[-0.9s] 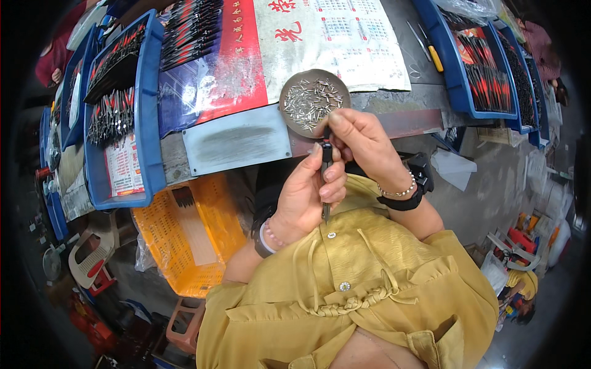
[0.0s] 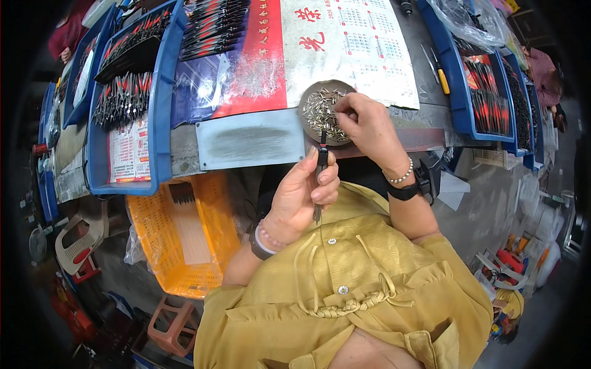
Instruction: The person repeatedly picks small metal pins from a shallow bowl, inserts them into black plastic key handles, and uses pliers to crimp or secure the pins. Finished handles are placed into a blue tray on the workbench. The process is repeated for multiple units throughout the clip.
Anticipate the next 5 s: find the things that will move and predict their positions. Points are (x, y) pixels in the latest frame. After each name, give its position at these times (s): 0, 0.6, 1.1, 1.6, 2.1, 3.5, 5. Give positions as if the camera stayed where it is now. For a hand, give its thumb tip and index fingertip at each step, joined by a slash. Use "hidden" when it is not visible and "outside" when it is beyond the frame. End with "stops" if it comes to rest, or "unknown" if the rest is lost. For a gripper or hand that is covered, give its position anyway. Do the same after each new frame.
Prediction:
black and red plastic-handled tool: (320, 173) (324, 166) (329, 162) (334, 165) (341, 181) (321, 178) (328, 165)
small metal pin: (334, 113) (335, 148) (332, 149) (336, 155) hidden hidden hidden
left hand: (310, 147)/(328, 161) (313, 145)/(331, 154) (322, 149)/(331, 160) (328, 156)/(338, 164) (334, 166)/(349, 168) (313, 153)/(335, 162) (320, 151)/(334, 158)
right hand: (342, 114)/(342, 107) (347, 150)/(338, 142) (349, 154)/(345, 139) (346, 157)/(348, 132) (348, 171)/(339, 162) (337, 113)/(342, 110) (341, 152)/(338, 150)

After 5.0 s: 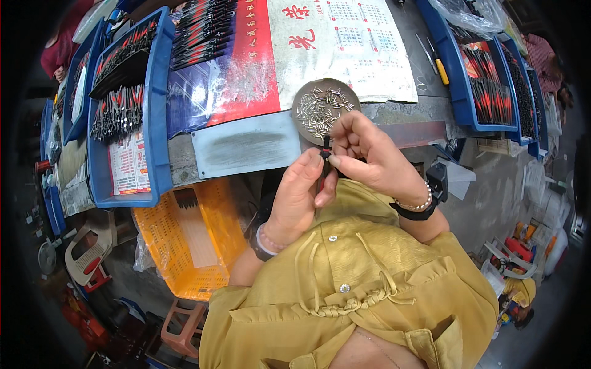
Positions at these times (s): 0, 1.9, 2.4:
black and red plastic-handled tool: (324, 168) (263, 95) (203, 48)
left hand: (315, 154)/(330, 161) (269, 102)/(264, 86) (203, 46)/(201, 38)
right hand: (336, 155)/(333, 153) (363, 113)/(354, 108) (389, 125)/(385, 127)

